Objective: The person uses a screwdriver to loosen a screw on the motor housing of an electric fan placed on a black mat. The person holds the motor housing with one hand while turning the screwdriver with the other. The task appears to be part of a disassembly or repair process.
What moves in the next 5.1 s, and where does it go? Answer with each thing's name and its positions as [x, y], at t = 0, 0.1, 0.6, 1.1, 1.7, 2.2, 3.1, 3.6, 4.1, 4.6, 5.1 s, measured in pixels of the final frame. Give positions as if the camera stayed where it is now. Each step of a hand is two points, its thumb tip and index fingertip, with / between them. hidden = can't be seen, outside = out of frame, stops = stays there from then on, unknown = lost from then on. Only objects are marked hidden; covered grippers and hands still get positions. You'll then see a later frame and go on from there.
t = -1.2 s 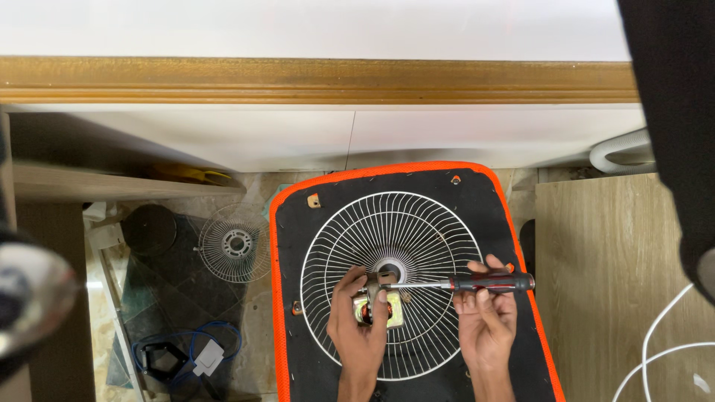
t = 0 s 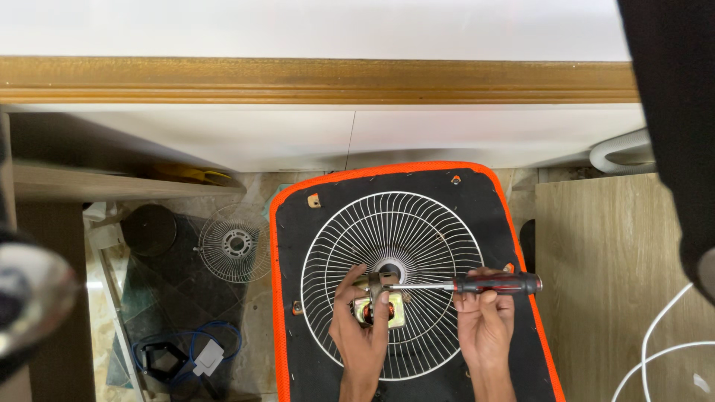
left hand: [381, 293]/[364, 284] [379, 293]/[363, 282] [381, 292]/[364, 282] [367, 292]/[366, 281] stops
right hand: [491, 286]/[483, 274] [488, 290]/[481, 271] [484, 289]/[482, 266] [499, 287]/[488, 269] [494, 286]/[484, 270] [493, 285]/[483, 270] [486, 286]/[485, 262] [488, 286]/[488, 260] [491, 286]/[490, 261] [490, 287]/[493, 261] [494, 291]/[496, 265]

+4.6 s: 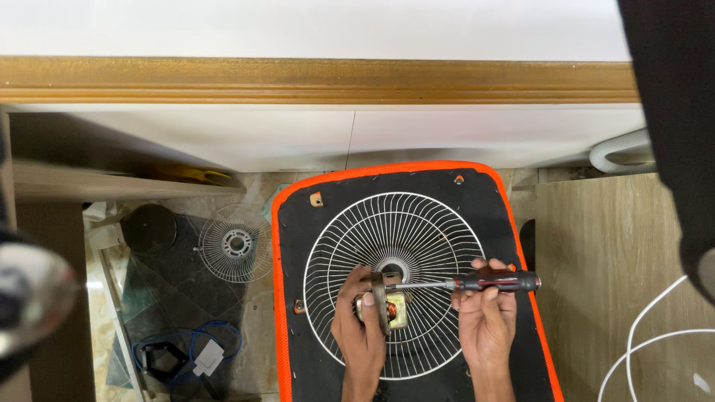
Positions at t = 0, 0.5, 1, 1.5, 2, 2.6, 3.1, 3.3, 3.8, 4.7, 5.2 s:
right hand: [491, 289]/[493, 263] [494, 293]/[496, 267] [492, 294]/[494, 266] [493, 292]/[496, 265] [492, 291]/[496, 265] [494, 294]/[494, 270] [492, 293]/[494, 268] [494, 293]/[492, 274] [496, 290]/[489, 275] stops

